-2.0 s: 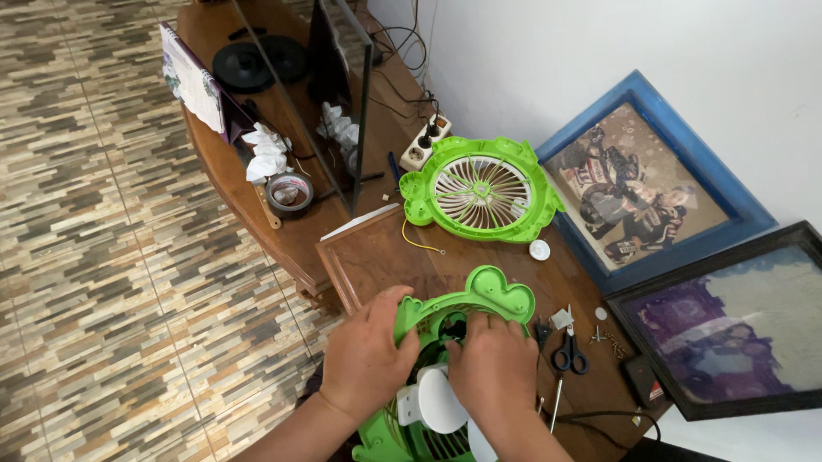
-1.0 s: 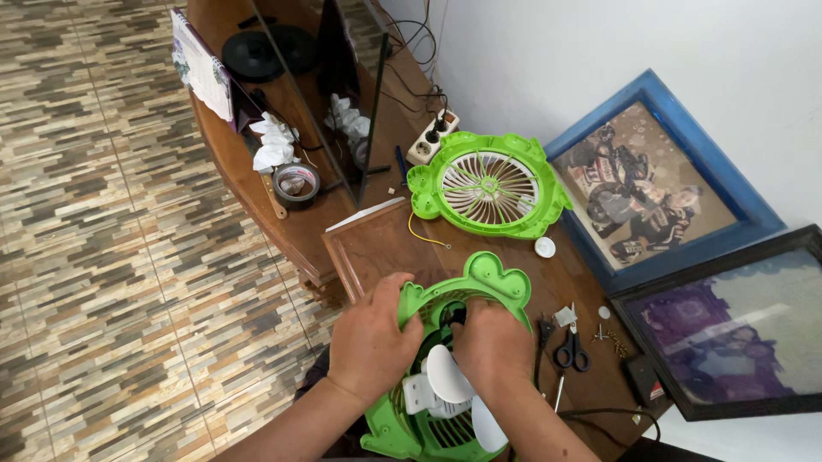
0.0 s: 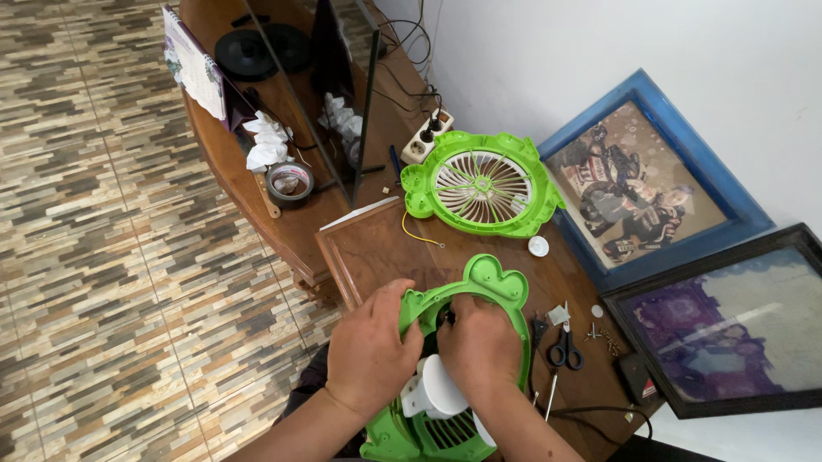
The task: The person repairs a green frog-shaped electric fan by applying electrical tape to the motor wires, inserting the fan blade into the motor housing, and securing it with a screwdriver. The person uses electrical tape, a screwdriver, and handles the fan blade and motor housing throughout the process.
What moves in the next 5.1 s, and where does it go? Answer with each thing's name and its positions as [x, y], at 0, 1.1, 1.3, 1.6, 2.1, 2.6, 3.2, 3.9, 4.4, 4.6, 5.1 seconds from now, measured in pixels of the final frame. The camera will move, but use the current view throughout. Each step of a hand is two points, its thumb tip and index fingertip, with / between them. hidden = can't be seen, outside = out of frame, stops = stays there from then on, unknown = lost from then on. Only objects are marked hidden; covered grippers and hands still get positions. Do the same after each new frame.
left hand: [415, 321]/[406, 281] [404, 320]/[394, 282] [403, 319]/[393, 280] [404, 321]/[394, 281] [408, 324]/[396, 282] [403, 319]/[392, 271] [438, 388]/[431, 365] [428, 349]/[432, 344] [429, 355]/[425, 333] [429, 357]/[426, 340] [417, 345]/[431, 325]
right hand: [447, 323]/[456, 310] [446, 325]/[451, 318] [449, 327]/[453, 317] [444, 328]/[453, 312] [435, 338]/[451, 309] stops

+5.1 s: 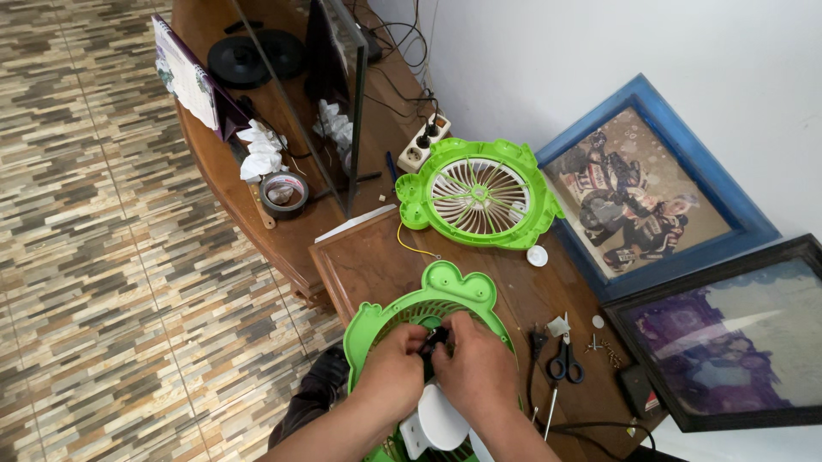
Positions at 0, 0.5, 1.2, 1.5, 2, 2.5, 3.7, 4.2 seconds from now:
left hand: [415, 358]/[429, 336] [427, 346]/[425, 333] [421, 349]/[417, 332] [420, 351]/[417, 333] [421, 349]/[423, 338] [418, 347]/[422, 343] [422, 369]/[423, 350] [433, 379]/[423, 362]
right hand: [438, 347]/[448, 328] [437, 347]/[440, 323] [435, 350]/[443, 326] [434, 352]/[444, 329] [435, 349]/[445, 331] [436, 347]/[444, 326] [438, 338]/[432, 319] [443, 340]/[425, 328]

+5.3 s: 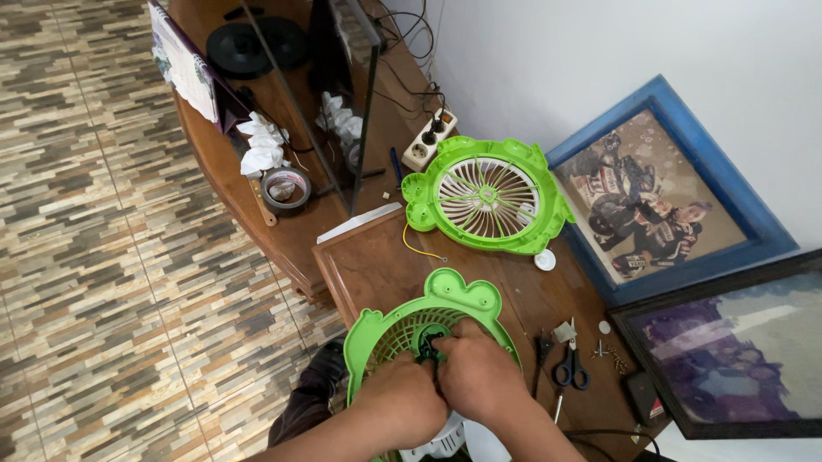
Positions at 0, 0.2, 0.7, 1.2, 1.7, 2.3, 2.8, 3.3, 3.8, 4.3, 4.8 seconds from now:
green frog-shaped fan housing with white blade: [434, 377] [430, 378] [428, 380] [432, 383] [430, 387] [428, 394] [430, 379] [424, 352] [418, 321] [418, 309] [414, 304]
black taped motor wire: [429, 349] [428, 350] [431, 348] [432, 350] [431, 349] [432, 354] [437, 333] [431, 300] [428, 271] [419, 267] [407, 276]
left hand: [436, 393]/[427, 380] [431, 389]/[424, 364] [431, 389]/[422, 365] [435, 394]/[423, 362] [428, 407]/[427, 350] [423, 415]/[428, 354] [425, 400]/[431, 334] [429, 355]/[423, 303] [432, 325]/[423, 278] [429, 313]/[416, 272] [420, 310]/[404, 294]
right hand: [445, 366]/[434, 344] [446, 369]/[432, 345] [451, 373]/[441, 343] [487, 342]/[503, 310] [477, 346]/[484, 338] [467, 355]/[493, 352] [489, 337]/[493, 332] [474, 299]/[483, 285] [469, 273]/[481, 256] [454, 255]/[458, 233] [429, 259]/[439, 213]

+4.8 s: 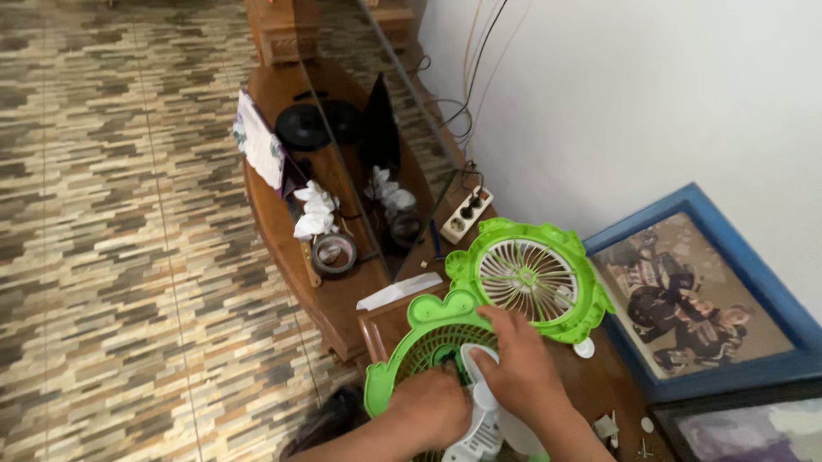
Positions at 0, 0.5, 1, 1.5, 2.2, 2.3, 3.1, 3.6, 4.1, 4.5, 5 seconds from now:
green frog-shaped fan housing with white blade: [456, 395] [449, 395] [453, 397] [458, 405] [446, 397] [442, 394] [443, 386] [441, 387] [448, 388] [489, 413] [489, 413]
black taped motor wire: [448, 363] [441, 360] [449, 358] [463, 375] hidden hidden hidden hidden [480, 388] stops
left hand: [461, 401]/[444, 380] [459, 397]/[440, 368] [453, 397]/[440, 378] [450, 402]/[435, 378] [424, 419]/[437, 401] [415, 417]/[433, 399] [428, 392]/[438, 372] [423, 398]/[433, 379] [417, 384]/[418, 356] outside/[549, 444] outside
right hand: [473, 351]/[483, 306] [487, 375]/[465, 348] [467, 369]/[475, 339] outside outside outside outside outside outside outside outside

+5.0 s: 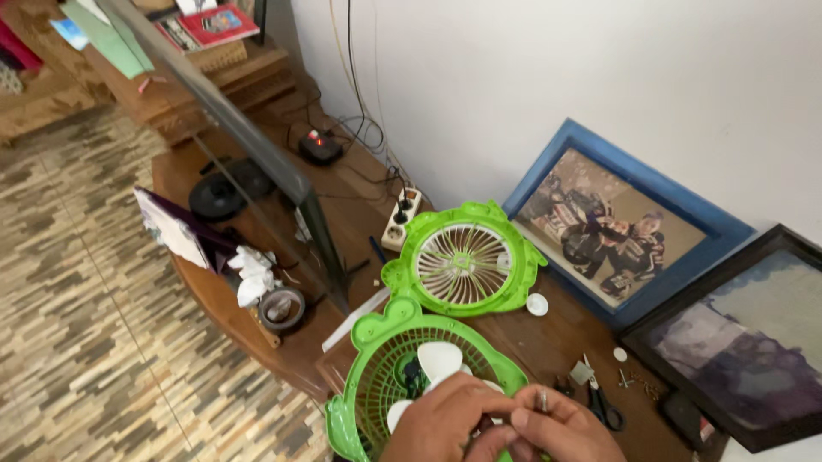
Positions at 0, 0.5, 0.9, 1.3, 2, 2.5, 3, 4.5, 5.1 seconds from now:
lime-green handled screwdriver: [542, 424] [532, 439] [523, 454] [496, 455] [484, 427] [485, 432] [493, 441] [523, 418] [494, 379]
small metal screw: hidden [446, 441] [430, 401] [417, 368] [415, 364] [410, 369] [419, 383] [444, 348] [423, 348]
left hand: [508, 436]/[502, 411] [491, 440]/[490, 424] [476, 436]/[471, 432] [407, 367]/[414, 369] [401, 362]/[409, 363] [399, 364]/[409, 369] [411, 375]/[419, 378] [400, 349]/[411, 347] [448, 416]/[413, 390]
right hand: [517, 410]/[519, 416] [505, 419]/[502, 433] [502, 416]/[503, 434] [477, 454]/[476, 435] [495, 460]/[484, 398] outside/[483, 410] outside/[492, 427] [545, 451]/[540, 409] [516, 403]/[501, 362]

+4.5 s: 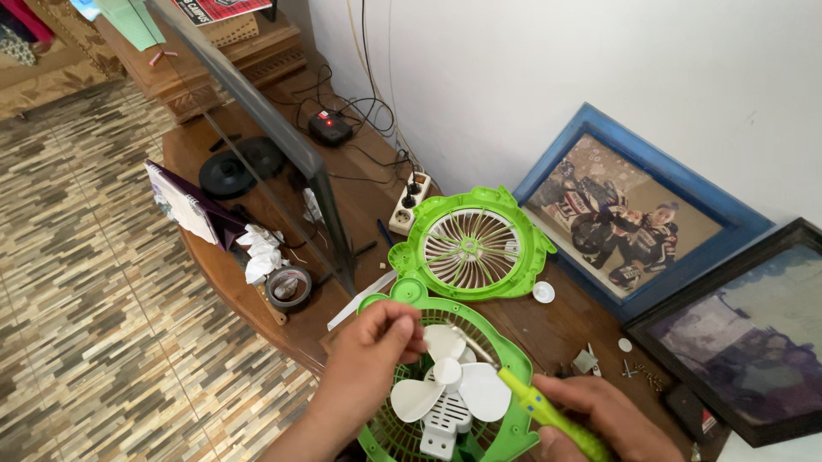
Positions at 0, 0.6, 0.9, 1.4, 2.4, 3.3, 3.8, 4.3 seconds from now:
lime-green handled screwdriver: [529, 398] [501, 359] [470, 329] [455, 297] [437, 298] [433, 302] [428, 309] [424, 311]
small metal screw: [452, 326] [430, 325] [402, 317] [402, 320] hidden hidden hidden hidden
left hand: [409, 325]/[420, 324] [454, 392]/[418, 367] [465, 404]/[419, 367] [470, 405]/[432, 352] [478, 411]/[423, 355] [477, 415]/[426, 355] [478, 418]/[437, 362] [479, 420]/[432, 363]
right hand: [550, 430]/[546, 389] [522, 383]/[509, 342] [489, 345]/[473, 316] [464, 304]/[452, 286] [454, 301]/[436, 288] [445, 304]/[432, 292] [447, 303]/[442, 300] [442, 302]/[441, 303]

